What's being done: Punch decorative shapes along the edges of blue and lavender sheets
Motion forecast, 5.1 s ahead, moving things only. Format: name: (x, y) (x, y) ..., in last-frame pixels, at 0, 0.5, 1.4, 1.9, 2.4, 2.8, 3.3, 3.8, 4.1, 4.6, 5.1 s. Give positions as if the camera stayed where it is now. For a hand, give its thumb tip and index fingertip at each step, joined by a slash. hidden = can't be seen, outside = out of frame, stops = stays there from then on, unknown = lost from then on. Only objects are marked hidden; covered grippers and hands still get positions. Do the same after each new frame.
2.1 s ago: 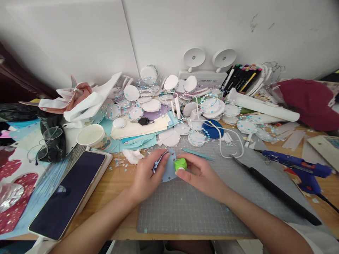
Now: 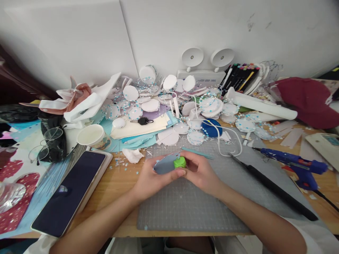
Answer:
blue paper sheet: (165, 164) (163, 159) (176, 171) (181, 188) (176, 199) (164, 204) stops
green craft punch: (180, 163) (185, 153) (199, 162) (203, 169) (190, 155) (177, 170) (170, 156) (169, 168) (168, 170) (171, 173) (164, 159)
teal tweezers: (197, 153) (197, 153) (197, 153) (197, 153) (197, 153) (197, 153) (189, 150) (199, 149) (186, 153) (200, 168) (201, 149)
left hand: (182, 168)/(177, 168) (163, 149)/(156, 164) (166, 157)/(167, 159) (179, 174)/(178, 174) (173, 193)/(173, 183) (176, 184)/(171, 170) (171, 163)/(170, 152) (169, 173)/(172, 161) (170, 177)/(173, 162) (173, 181)/(177, 167) (166, 165)/(167, 155)
right hand: (174, 170)/(176, 165) (187, 151)/(179, 154) (187, 169)/(192, 171) (190, 160)/(196, 171) (187, 162)/(184, 155) (175, 178)/(171, 151) (197, 154)/(190, 153) (197, 147)/(193, 148) (182, 159)/(181, 157) (186, 173)/(187, 169) (188, 154)/(188, 152)

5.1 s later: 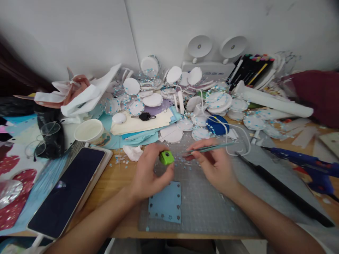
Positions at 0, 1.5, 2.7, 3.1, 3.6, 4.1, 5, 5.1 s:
blue paper sheet: (165, 202) (167, 203) (171, 207) (171, 208) (170, 207) (174, 205) (172, 210) (173, 222)
green craft punch: (167, 157) (177, 154) stops
teal tweezers: (209, 148) hidden (194, 146) stops
black utility knife: (286, 192) (286, 192) (286, 192) (286, 192) (286, 192) (286, 192) (269, 187) (260, 199)
left hand: (170, 164)/(170, 153) (154, 194)/(158, 179) (156, 192)/(164, 194) (156, 198)/(167, 193) (155, 207)/(163, 197) (183, 238)/(182, 203) (167, 247)/(180, 216) outside/(180, 224)
right hand: (194, 153)/(195, 151) (179, 166)/(174, 154) (173, 191)/(169, 191) (175, 195)/(175, 198) (183, 198)/(184, 201) unknown

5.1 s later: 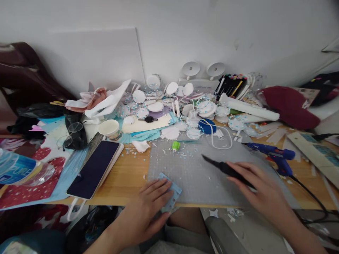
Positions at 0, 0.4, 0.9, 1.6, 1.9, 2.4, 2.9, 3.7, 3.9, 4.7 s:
blue paper sheet: (172, 192) (172, 195) (172, 194) (172, 194) (173, 193) (172, 192) (166, 189) (168, 188) (170, 194) (171, 175)
black utility knife: (232, 172) (213, 197) (207, 193) (201, 180) (196, 175) (188, 171) (185, 167) (241, 163) stops
left hand: (165, 213)/(177, 192) (165, 210)/(174, 185) (168, 203)/(174, 184) (168, 202)/(174, 184) (166, 202)/(174, 186) (163, 198)/(172, 185) (163, 198)/(170, 184) (166, 202)/(176, 196) (161, 190)/(169, 187) (152, 181)/(155, 170)
right hand: (233, 178)/(226, 163) (222, 206)/(198, 192) (220, 202)/(194, 188) (209, 186)/(186, 178) (202, 181)/(181, 174) (195, 176)/(176, 171) (191, 172)/(173, 167) (215, 176)/(209, 169) (188, 188)/(180, 179) (180, 171)/(179, 165)

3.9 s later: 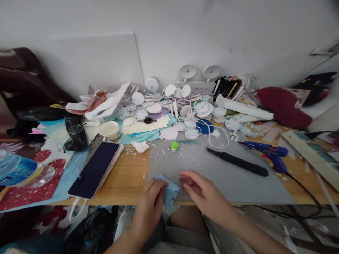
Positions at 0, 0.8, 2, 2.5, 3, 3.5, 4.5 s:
blue paper sheet: (169, 192) (170, 173) (168, 156) (169, 156) (170, 156) (169, 157) (169, 151)
green craft punch: (174, 145) (174, 145) (179, 148) (177, 149) stops
left hand: (161, 188)/(169, 186) (151, 179)/(154, 169) (169, 146)/(171, 147) (169, 147)/(172, 145) (171, 149)/(172, 147) (184, 168)/(175, 155) (169, 148)/(166, 156)
right hand: (186, 186)/(179, 177) (178, 169)/(178, 164) (176, 154)/(179, 145) (175, 155)/(175, 144) (175, 158)/(174, 146) (172, 158)/(172, 153) (174, 157)/(174, 146)

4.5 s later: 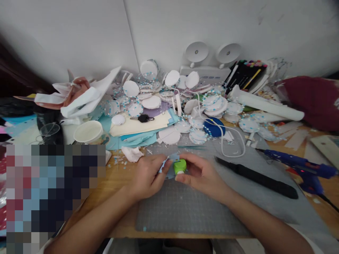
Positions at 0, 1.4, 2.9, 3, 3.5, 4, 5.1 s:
blue paper sheet: (169, 167) (168, 169) (166, 154) (165, 155) (168, 157) (169, 158) (172, 159)
green craft punch: (180, 167) (178, 168) (187, 153) (187, 153) (187, 157) (183, 160) (181, 166)
left hand: (169, 164)/(165, 173) (181, 179)/(173, 175) (171, 152)/(166, 155) (173, 154)/(167, 155) (173, 158)/(170, 156) (171, 159)/(171, 156) (170, 162)/(172, 160)
right hand: (176, 179)/(175, 158) (175, 176)/(173, 164) (187, 152)/(184, 155) (186, 155)/(184, 153) (183, 165)/(187, 155) (178, 170)/(179, 156) (177, 179)/(176, 159)

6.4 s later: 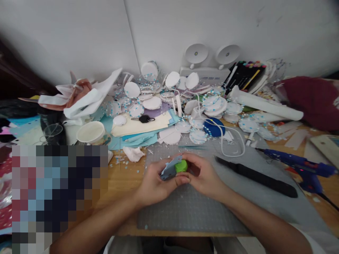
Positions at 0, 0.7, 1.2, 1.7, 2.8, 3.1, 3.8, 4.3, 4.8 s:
blue paper sheet: (171, 168) (166, 160) (166, 158) (180, 186) (111, 121) (111, 121) (111, 121) hidden hidden
green craft punch: (181, 167) (188, 150) (194, 153) (205, 165) (188, 164) (187, 165) (187, 164) (191, 157) hidden
lavender paper sheet: (156, 111) (156, 111) (156, 111) (156, 111) (156, 111) (156, 111) (164, 104) (168, 114) hidden
left hand: (188, 179)/(186, 166) (168, 148)/(175, 154) (174, 155)/(172, 148) (170, 175)/(169, 173) (154, 118)/(157, 118) (162, 119)/(161, 113) (160, 119)/(157, 114) (156, 116)/(159, 117) (168, 126)/(164, 124)
right hand: (177, 173)/(176, 166) (190, 149)/(181, 151) (188, 154)/(184, 151) (188, 170)/(192, 172) (177, 163)/(179, 170) (177, 164)/(178, 170) (177, 165)/(178, 169) (179, 156)/(175, 155) (194, 146)/(187, 148)

